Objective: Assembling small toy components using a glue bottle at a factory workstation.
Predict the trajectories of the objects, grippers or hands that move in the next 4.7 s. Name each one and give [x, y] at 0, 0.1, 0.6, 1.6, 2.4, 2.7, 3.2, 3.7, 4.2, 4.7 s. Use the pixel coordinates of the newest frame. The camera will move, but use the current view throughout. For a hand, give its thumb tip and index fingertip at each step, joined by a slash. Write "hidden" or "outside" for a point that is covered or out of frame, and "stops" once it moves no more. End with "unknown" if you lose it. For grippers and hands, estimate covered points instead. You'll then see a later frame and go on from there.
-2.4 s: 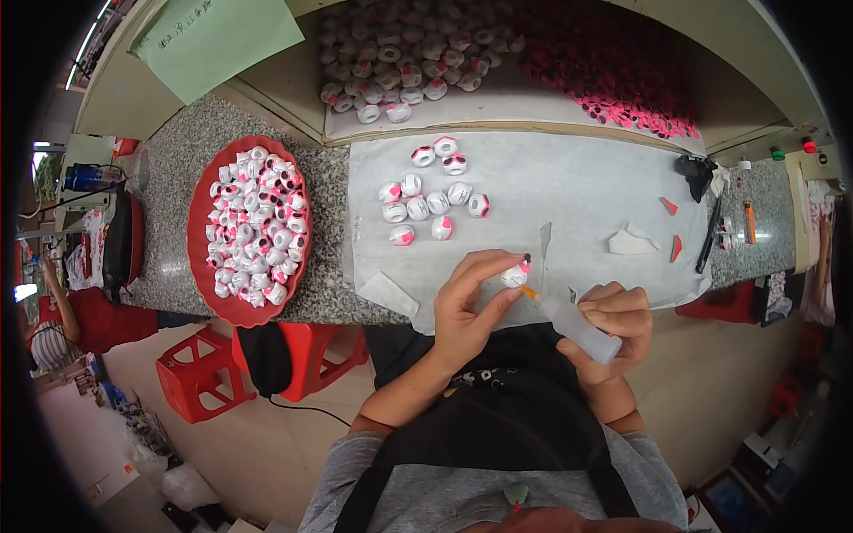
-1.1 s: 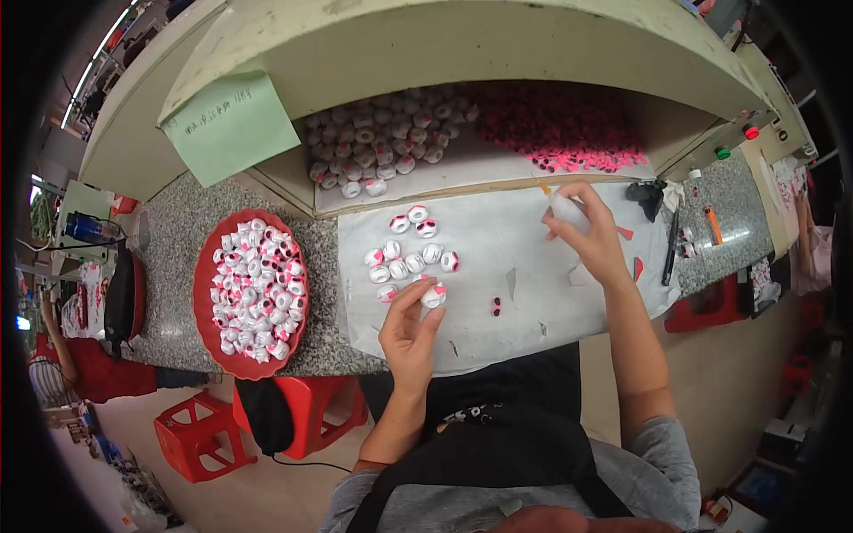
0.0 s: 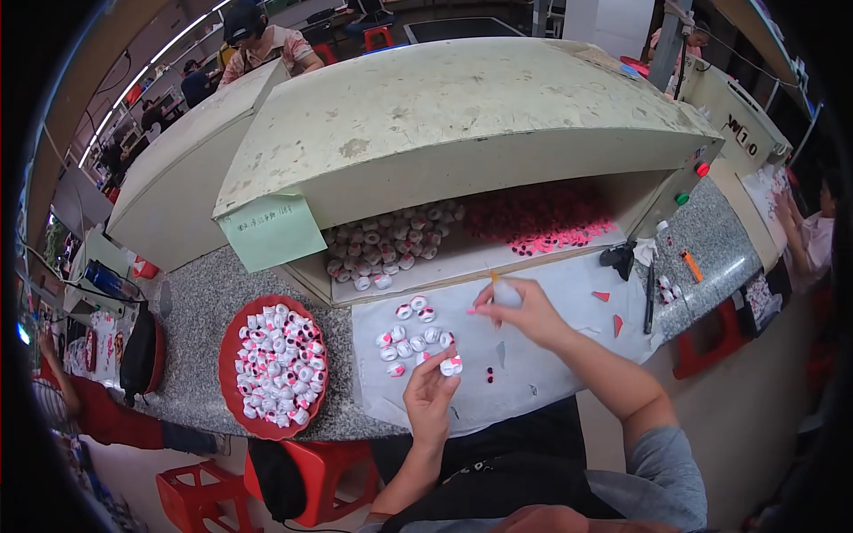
glue bottle with orange nozzle: [507, 294] [504, 337] [525, 343] [509, 376] [512, 377] [514, 373] [515, 371] [521, 373] [531, 368] [518, 371]
white and pink toy head: [450, 366] [464, 365] [464, 369] [471, 377] [478, 387] [481, 383] [481, 376] [486, 382] [466, 381] [439, 370]
tiny pink toy sunglasses: [473, 310] [467, 348] [484, 356] [479, 384] hidden hidden hidden hidden hidden hidden
left hand: [457, 379]/[441, 354] [467, 378]/[455, 353] [469, 383]/[456, 359] [472, 392]/[468, 369] [475, 398]/[474, 382] [478, 397]/[478, 379] [479, 390]/[477, 368] [483, 396]/[483, 374] [472, 395]/[470, 378] [435, 275]/[432, 256]
right hand: [486, 304]/[485, 298] [477, 354]/[478, 350] [495, 356]/[497, 354] [485, 396]/[482, 368] [483, 396]/[484, 380] [487, 394]/[485, 377] [489, 387]/[485, 369] [495, 393]/[491, 374] [504, 386]/[499, 372] [500, 377]/[498, 362]

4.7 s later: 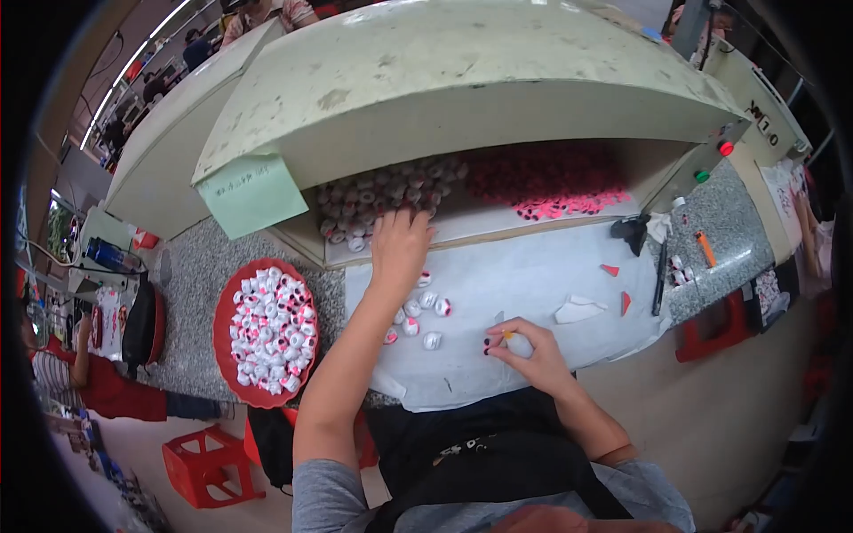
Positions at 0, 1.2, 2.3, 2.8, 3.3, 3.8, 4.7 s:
glue bottle with orange nozzle: [517, 344] [559, 328] [528, 381] [530, 381] [527, 384] stops
white and pink toy head: hidden [456, 340] [466, 348] [467, 349] [470, 350] stops
left hand: [434, 235]/[432, 214] [459, 351]/[446, 320] [471, 362]/[460, 332] [471, 364]/[463, 333] [473, 363]/[465, 334] [477, 366]/[471, 338] [477, 369]/[472, 342]
right hand: [498, 349]/[496, 333] [557, 341]/[567, 315] [501, 398]/[535, 370] [503, 400]/[534, 371] [501, 402]/[531, 374] stops

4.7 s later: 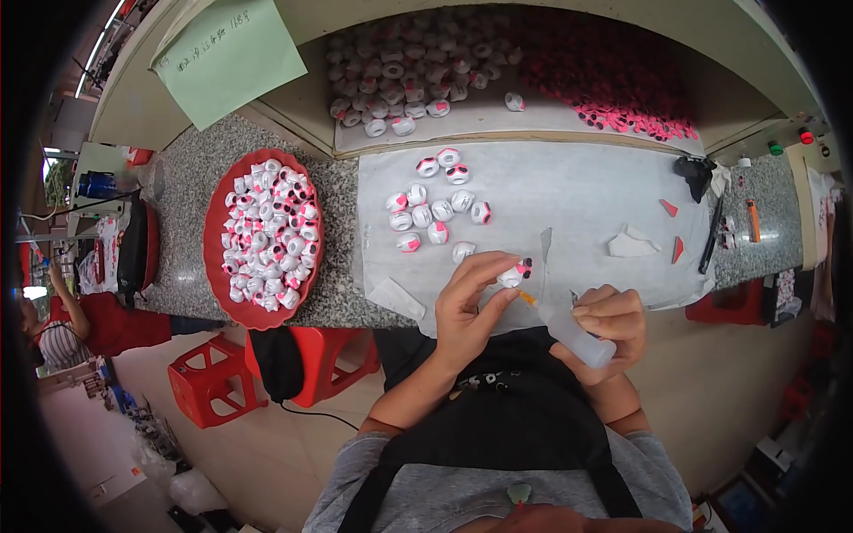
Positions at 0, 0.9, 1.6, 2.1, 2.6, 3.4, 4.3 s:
glue bottle with orange nozzle: [578, 334] [521, 296] [559, 279] [541, 284] [557, 290] [577, 276] [567, 284]
white and pink toy head: [512, 276] [404, 241] [446, 235] [427, 237] [504, 262] [523, 272] [528, 288]
tiny pink toy sunglasses: [526, 268] hidden [518, 272] [511, 272] [521, 284] [524, 281] [522, 299]
left hand: [513, 295]/[511, 261] [412, 256]/[392, 226] [455, 251]/[435, 216] [434, 251]/[415, 218] [508, 281]/[500, 244] [515, 288]/[521, 260] [519, 306]/[522, 277]
right hand: [544, 355]/[586, 322] [540, 278]/[524, 274] [549, 276]/[543, 259] [529, 284]/[534, 275] [538, 293]/[540, 286] [541, 285]/[546, 278] [535, 302]/[533, 278]

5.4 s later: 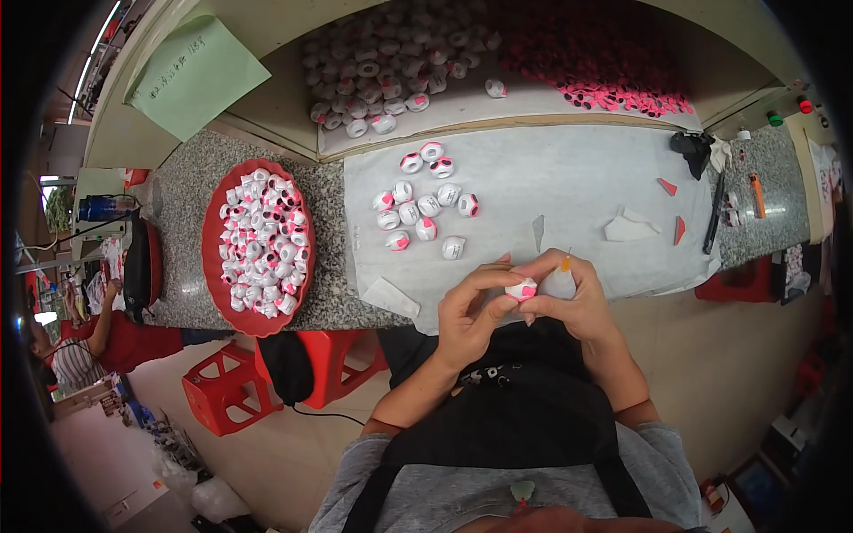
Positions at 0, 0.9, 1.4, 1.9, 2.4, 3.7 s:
glue bottle with orange nozzle: [560, 282] [562, 279] [563, 286] [598, 252] [595, 260] [579, 320]
white and pink toy head: [521, 289] [521, 285] [523, 292] [484, 250] [449, 213] [449, 213]
white and pink toy head: [496, 88] [496, 88] [496, 88] [496, 88] hidden [498, 266]
left hand: [517, 304]/[517, 280] [513, 299]/[513, 271] [519, 304]/[520, 281] [470, 224]/[477, 207] [506, 98]/[501, 84] [500, 283]/[487, 248]
right hand: [525, 304]/[521, 277] [530, 296]/[522, 271] [531, 305]/[526, 281] [569, 258]/[567, 222] [593, 278]/[596, 243] [545, 340]/[589, 308]

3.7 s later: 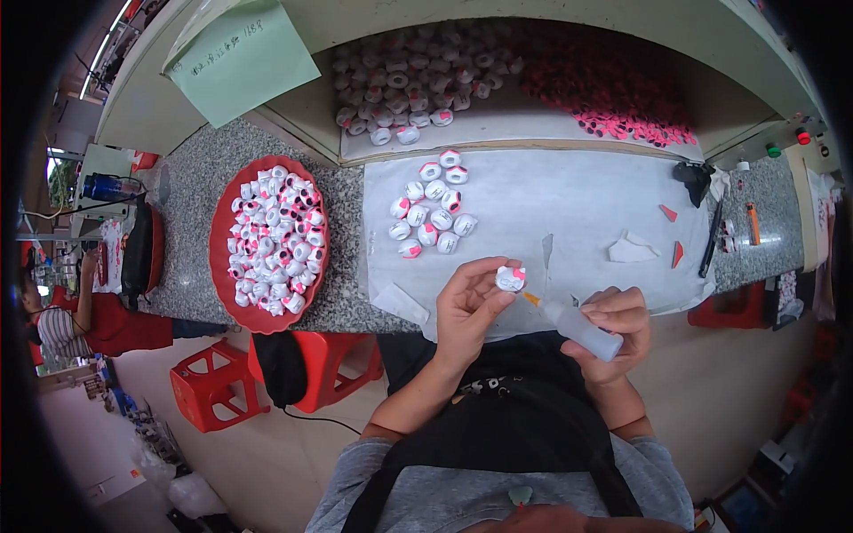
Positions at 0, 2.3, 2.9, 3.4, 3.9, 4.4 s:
glue bottle with orange nozzle: [585, 330] [581, 335] [620, 233] [599, 113] [617, 121] [599, 269]
white and pink toy head: [510, 278] [517, 283] [479, 256] [478, 263] [474, 256] [525, 277]
tiny pink toy sunglasses: hidden hidden hidden hidden [589, 128] [553, 268]
left hand: [510, 295]/[500, 261] [517, 301]/[516, 272] [486, 277]/[473, 248] [485, 273]/[475, 244] [488, 267]/[479, 235] [532, 288]/[527, 250]
right hand: [552, 348]/[595, 320] [552, 355]/[591, 324] [604, 237]/[627, 215] [609, 123]/[595, 98] [600, 118]/[598, 102] [563, 271]/[570, 266]

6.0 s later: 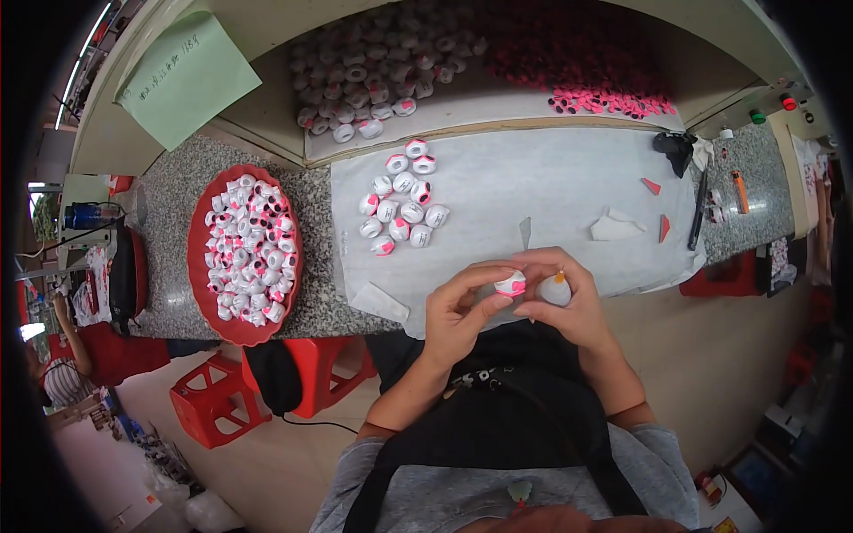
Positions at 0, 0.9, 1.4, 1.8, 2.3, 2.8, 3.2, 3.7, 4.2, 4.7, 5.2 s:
glue bottle with orange nozzle: [554, 290] [562, 282] [558, 282] [553, 283] [582, 264] [585, 267] [591, 285] [573, 265] [567, 278] [579, 296] [582, 267]
white and pink toy head: [510, 284] [519, 285] [515, 283] [517, 292] [493, 229] [453, 201] stops
white and pink toy head: hidden hidden hidden hidden hidden hidden hidden [439, 183] [432, 252] [467, 283] [503, 245]
left hand: [505, 301]/[509, 273] [514, 300]/[523, 272] [510, 296]/[513, 269] [508, 301]/[512, 277] [487, 239]/[494, 214] [475, 117]/[482, 89] [486, 41]/[473, 23] [442, 196]/[438, 167] [428, 258]/[420, 238] [463, 292]/[459, 267] [500, 257]/[501, 229]
right hand: [517, 305]/[519, 274] [525, 298]/[523, 271] [524, 294]/[518, 270] [523, 300]/[517, 282] [554, 275]/[548, 247] [560, 276]/[554, 254] [568, 293]/[561, 272] [562, 283]/[572, 257] [557, 295]/[560, 270] [568, 312]/[574, 287] [577, 284]/[576, 246]

